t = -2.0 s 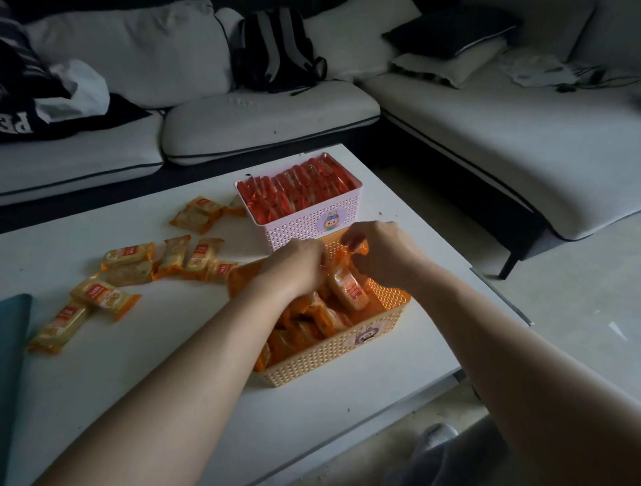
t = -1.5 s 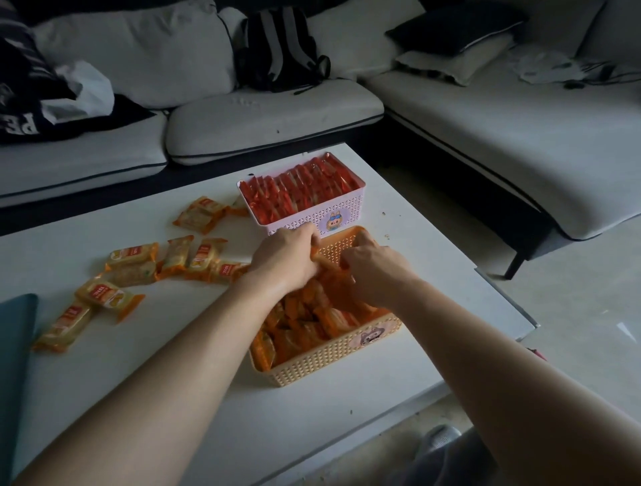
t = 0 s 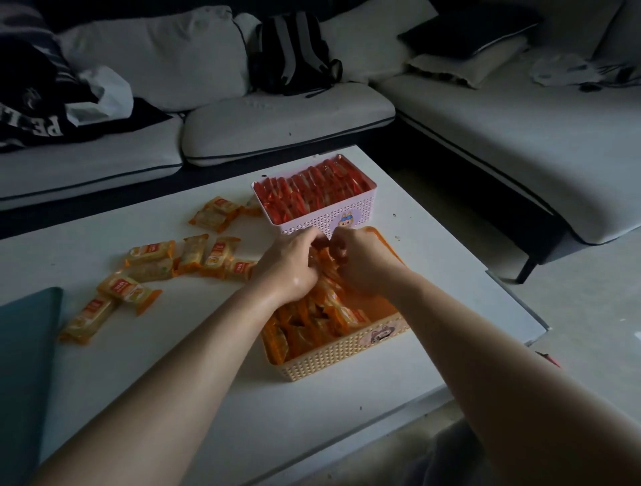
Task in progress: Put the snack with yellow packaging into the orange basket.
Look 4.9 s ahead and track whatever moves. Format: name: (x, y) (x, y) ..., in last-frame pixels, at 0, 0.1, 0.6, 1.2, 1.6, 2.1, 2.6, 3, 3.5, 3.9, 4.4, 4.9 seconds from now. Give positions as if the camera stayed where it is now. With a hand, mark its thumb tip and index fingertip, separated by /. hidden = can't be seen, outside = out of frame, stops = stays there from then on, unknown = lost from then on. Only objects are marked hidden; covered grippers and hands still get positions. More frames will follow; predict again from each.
yellow snack packet: (88, 319) (88, 319) (88, 319) (88, 319) (88, 319) (88, 319) (83, 308) (88, 336) hidden hidden hidden hidden
yellow snack packet: (128, 291) (128, 291) (128, 291) (128, 291) (128, 291) (128, 291) (128, 291) (128, 291) (135, 303) hidden hidden hidden
yellow snack packet: (149, 252) (149, 252) (149, 252) (149, 252) (149, 252) (149, 252) (149, 252) (149, 252) (149, 252) (137, 241) (164, 272) (126, 314)
yellow snack packet: (149, 270) (149, 270) (149, 270) (149, 270) (149, 270) (149, 270) (149, 270) (149, 270) (149, 270) (149, 270) (155, 297) (121, 349)
yellow snack packet: (191, 253) (191, 253) (191, 253) (191, 253) (191, 253) (191, 253) (191, 253) (191, 253) (191, 253) (191, 253) (198, 264) (168, 305)
yellow snack packet: (251, 206) (251, 206) (251, 206) (251, 206) (251, 206) (251, 206) (251, 206) (251, 206) (251, 206) (228, 186) (212, 222) (191, 266)
yellow snack packet: (209, 219) (209, 219) (209, 219) (209, 219) (209, 219) (209, 219) (209, 219) (209, 219) (209, 219) (209, 219) (172, 236) (149, 254)
yellow snack packet: (224, 208) (224, 208) (224, 208) (224, 208) (224, 208) (224, 208) (224, 208) (224, 208) (224, 208) (224, 208) (188, 226) (174, 247)
yellow snack packet: (329, 265) (341, 271) (346, 273) (368, 267) (363, 276) hidden hidden hidden hidden hidden hidden hidden
left hand: (315, 262)/(327, 240) (321, 266)/(333, 256) (323, 263)/(337, 265) (334, 259)/(339, 239) (335, 255)/(340, 241) (264, 272)/(264, 267) (107, 327)/(106, 299) (101, 309)/(84, 307) (146, 293)/(119, 278) (139, 250)/(119, 231) (154, 284)/(159, 258) (96, 336)/(88, 314)
right hand: (343, 261)/(330, 247) (357, 257)/(342, 246) (358, 270)/(374, 264) (378, 239)/(374, 243) (367, 244)/(370, 251) (320, 238)/(323, 257) (209, 278)/(220, 248) (217, 263)/(228, 250) (205, 256)/(228, 251) (210, 198)/(232, 180) (184, 241)/(198, 232) (169, 286)/(188, 282)

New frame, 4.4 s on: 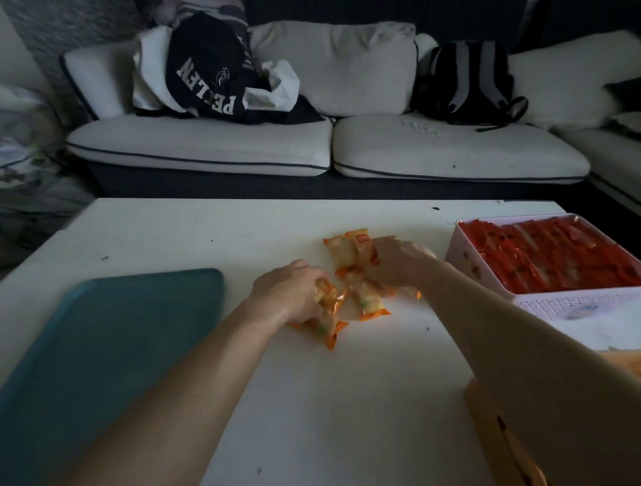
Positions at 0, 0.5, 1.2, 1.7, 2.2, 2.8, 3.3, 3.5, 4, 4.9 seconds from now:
yellow snack packet: (324, 292) (300, 342) hidden hidden hidden hidden hidden hidden hidden hidden
yellow snack packet: (320, 324) (302, 398) hidden hidden hidden hidden hidden hidden hidden hidden
yellow snack packet: (367, 297) (359, 355) hidden hidden hidden hidden hidden hidden hidden hidden
yellow snack packet: (395, 251) (372, 302) (390, 304) stops
yellow snack packet: (340, 252) (314, 264) stops
yellow snack packet: (363, 246) (339, 264) stops
bunch of yellow snack packets: hidden hidden (323, 377) (325, 409) outside outside outside hidden hidden hidden
left hand: (326, 309)/(331, 277) (288, 374)/(268, 330) (304, 370)/(291, 356) (328, 394)/(296, 356) (628, 335)/(552, 306) outside outside outside outside outside
right hand: (365, 267)/(374, 258) (375, 334)/(390, 334) (324, 368)/(341, 364) (311, 383)/(323, 370) outside outside outside outside outside outside

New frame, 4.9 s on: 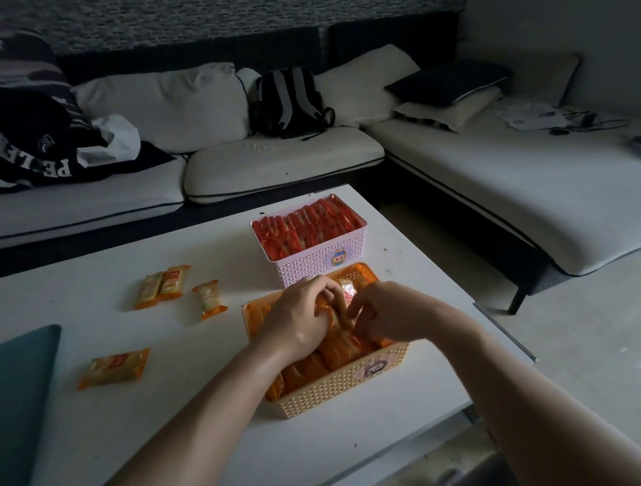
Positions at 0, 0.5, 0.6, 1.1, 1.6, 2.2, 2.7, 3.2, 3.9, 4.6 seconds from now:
yellow snack packet: hidden hidden hidden hidden hidden hidden (349, 281) (326, 253) (360, 285) hidden
left hand: (325, 306)/(340, 294) (351, 289)/(348, 283) (346, 289)/(346, 280) (322, 294)/(326, 281) (327, 306)/(330, 295) (330, 292)/(334, 279) (358, 297)/(340, 282) (309, 248)/(311, 237) (356, 270)/(363, 268) (357, 319)/(359, 314)
right hand: (364, 321)/(346, 314) (349, 297)/(340, 268) (346, 296)/(339, 274) (355, 293)/(344, 282) (350, 311)/(338, 313) (360, 276)/(361, 267) (367, 268)/(361, 266) (367, 274)/(351, 267) (383, 257)/(372, 254) (378, 275)/(378, 275)

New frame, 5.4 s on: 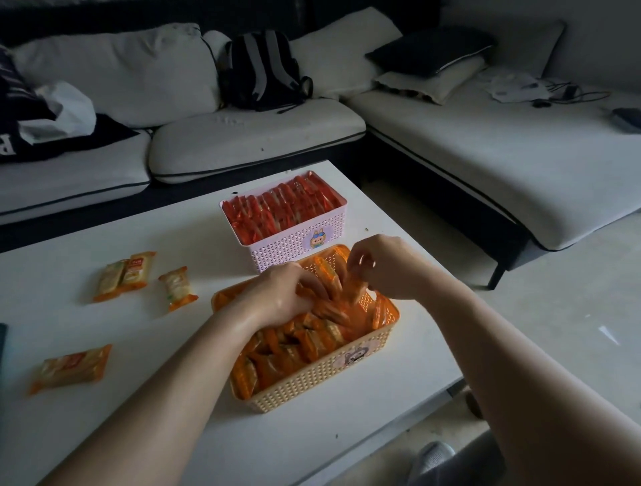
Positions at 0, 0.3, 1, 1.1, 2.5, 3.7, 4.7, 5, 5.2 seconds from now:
small bunch of yellow snack packets: hidden hidden hidden hidden hidden (109, 281) (309, 289) (317, 284) (332, 282)
left hand: (314, 300)/(329, 295) (324, 289)/(331, 284) (346, 282)/(347, 280) (345, 282)/(346, 280) (174, 329)/(179, 327) (104, 274)/(113, 282) (323, 309)/(283, 268) (332, 291)/(303, 244) (357, 274)/(328, 237)
right hand: (358, 266)/(348, 267) (368, 260)/(362, 264) (365, 290)/(357, 288) (376, 309)/(358, 303) (199, 306)/(190, 314) (95, 274)/(109, 289) (338, 253)/(345, 246) (318, 238)/(314, 240) (339, 247)/(338, 227)

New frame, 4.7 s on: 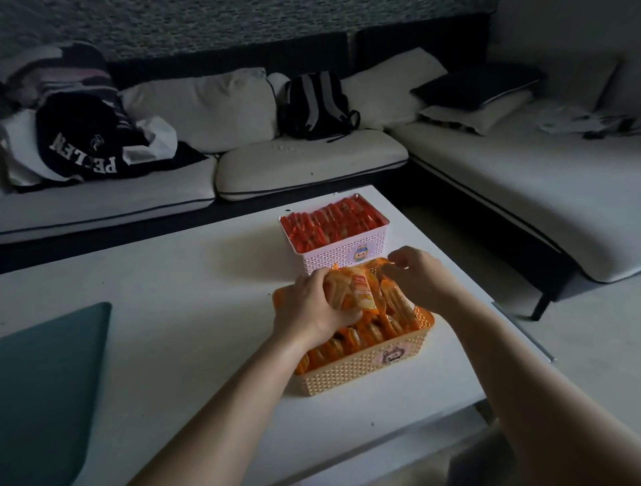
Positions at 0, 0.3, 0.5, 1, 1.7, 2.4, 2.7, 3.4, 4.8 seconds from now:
small bunch of yellow snack packets: (356, 291) (363, 285) (376, 285) hidden hidden hidden hidden hidden hidden
yellow snack packet: hidden hidden (386, 271) (427, 279) (422, 283) (407, 309) (415, 315) (415, 315) hidden
yellow snack packet: hidden hidden hidden hidden (372, 260) (374, 260) (386, 264) (402, 271) (413, 265)
left hand: (368, 307)/(334, 273) (376, 292)/(354, 252) (399, 278)/(374, 247) (388, 288)/(399, 271) (357, 240)/(362, 238) (358, 244)/(360, 241) (366, 243)/(369, 239) (394, 256)/(395, 240) (387, 286)/(371, 283)
right hand: (382, 262)/(388, 257) (367, 247)/(363, 249) (384, 256)/(383, 240) (437, 260)/(428, 250) (443, 271)/(426, 272) (401, 304)/(396, 281) (404, 296)/(410, 290) (405, 276)/(395, 233) (408, 258)/(419, 233)

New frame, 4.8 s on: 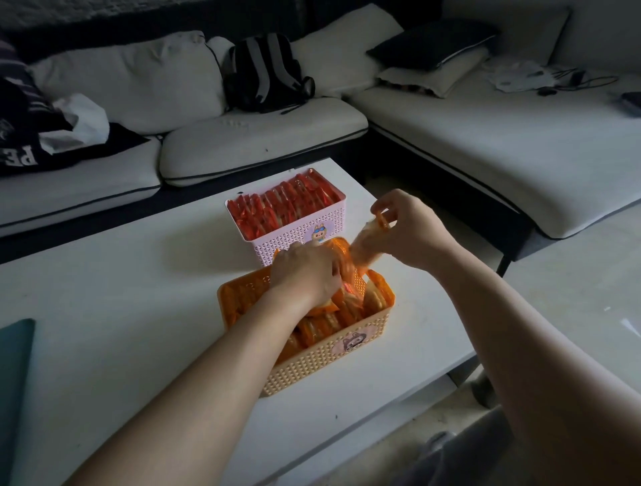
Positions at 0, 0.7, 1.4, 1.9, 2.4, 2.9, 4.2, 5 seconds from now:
yellow snack packet: (368, 243) (354, 268) hidden hidden hidden hidden hidden hidden
yellow snack packet: hidden hidden (283, 261) (287, 262) (288, 260) hidden (362, 232) (371, 243)
left hand: (343, 268)/(327, 267) (327, 261)/(329, 264) (348, 290)/(355, 286) (349, 306)/(346, 296) (344, 308)/(350, 292) (340, 284)/(349, 283) (339, 299)/(352, 280) (341, 296)/(358, 291)
right hand: (361, 236)/(372, 208) (356, 253)/(356, 234) (365, 294)/(371, 277) (366, 265)/(361, 255) (362, 267)/(363, 259) (374, 277)/(373, 274) (356, 226)/(356, 207) (350, 228)/(362, 224)

